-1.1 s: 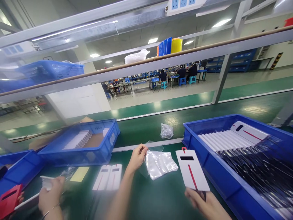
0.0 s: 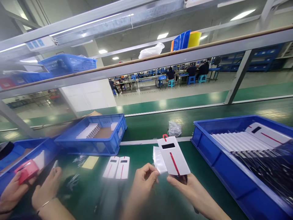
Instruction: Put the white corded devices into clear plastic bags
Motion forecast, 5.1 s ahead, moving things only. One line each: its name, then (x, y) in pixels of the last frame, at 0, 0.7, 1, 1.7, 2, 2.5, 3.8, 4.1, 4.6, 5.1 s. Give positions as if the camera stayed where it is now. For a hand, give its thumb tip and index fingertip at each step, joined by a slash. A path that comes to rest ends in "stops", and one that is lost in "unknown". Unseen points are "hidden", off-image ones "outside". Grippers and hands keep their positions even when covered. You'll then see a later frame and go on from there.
white corded device with red stripe: (174, 156) (173, 156) (173, 157) (173, 158) (174, 159) (175, 157) (172, 157) (176, 158) (173, 166) (175, 167)
clear plastic bag: (158, 183) (163, 184) (165, 185) (165, 184) (166, 181) (169, 183) (162, 179) (172, 186) (173, 195) (174, 195)
left hand: (159, 170)/(158, 177) (163, 174)/(162, 183) (163, 175)/(161, 185) (163, 176)/(163, 184) (166, 176)/(165, 180) (170, 178)/(169, 185) (177, 200)/(187, 199) (166, 187)/(172, 183) (179, 199)/(173, 196) (172, 185)/(168, 190)
right hand: (167, 173)/(166, 178) (167, 173)/(169, 181) (167, 174)/(167, 178) (169, 180)/(172, 186) (166, 177)/(172, 185) (171, 176)/(174, 182) (171, 179)/(170, 176) (173, 180)/(173, 178) (176, 194)/(175, 193) (180, 199)/(180, 196)

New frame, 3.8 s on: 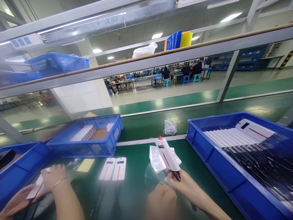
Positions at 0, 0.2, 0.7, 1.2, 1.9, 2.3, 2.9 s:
white corded device with red stripe: (168, 156) (171, 156) (168, 164) (170, 165) (174, 157) stops
clear plastic bag: (158, 178) (167, 184) (168, 194) (170, 193) (172, 191) (172, 193) (176, 196)
left hand: (173, 198)/(182, 196) (162, 185)/(168, 182) (174, 197)/(169, 194) (168, 183)/(164, 188) (168, 181)/(164, 194) (172, 183)/(165, 186) (171, 179)/(167, 192)
right hand: (167, 177)/(166, 174) (169, 179)/(169, 176) (171, 192)/(171, 191) (176, 196)/(176, 194) (171, 176)/(176, 184) (173, 185)/(173, 184) (174, 189)/(173, 185)

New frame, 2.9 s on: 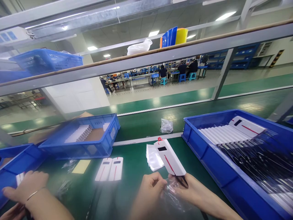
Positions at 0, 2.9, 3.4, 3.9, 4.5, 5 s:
white corded device with red stripe: (169, 158) hidden hidden (192, 163) (157, 177) (161, 178)
clear plastic bag: (172, 194) (164, 201) (164, 201) (161, 195) (175, 200) (177, 203)
left hand: (166, 177)/(163, 190) (156, 186)/(156, 197) (157, 188)/(157, 199) (157, 182)/(157, 195) (101, 183)/(109, 187) (114, 187)/(112, 191)

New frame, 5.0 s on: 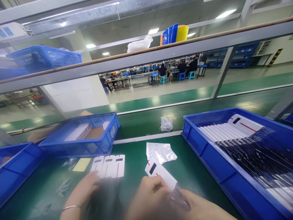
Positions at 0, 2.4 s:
white corded device with red stripe: (161, 174) (192, 162)
clear plastic bag: (176, 199) (170, 198)
left hand: (115, 184)/(113, 188) (162, 180)/(161, 197)
right hand: outside/(173, 210) (195, 193)/(196, 194)

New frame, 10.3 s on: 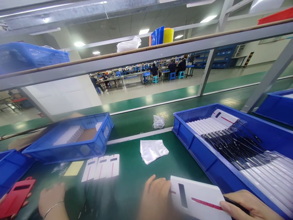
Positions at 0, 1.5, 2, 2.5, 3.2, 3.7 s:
white corded device with red stripe: hidden hidden hidden (169, 165) (153, 165) (155, 158)
clear plastic bag: (171, 204) hidden hidden hidden (168, 200) (165, 197)
left hand: (174, 209)/(179, 185) outside/(178, 183) outside/(179, 209) unknown

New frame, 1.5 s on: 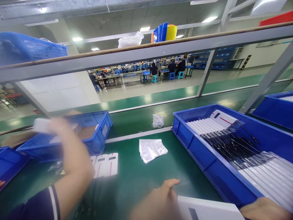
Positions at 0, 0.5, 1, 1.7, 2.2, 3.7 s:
white corded device with red stripe: hidden hidden (169, 165) (153, 164) (155, 157) hidden
clear plastic bag: hidden hidden hidden (168, 200) (166, 197) (149, 184)
left hand: outside/(177, 182) outside/(178, 208) unknown

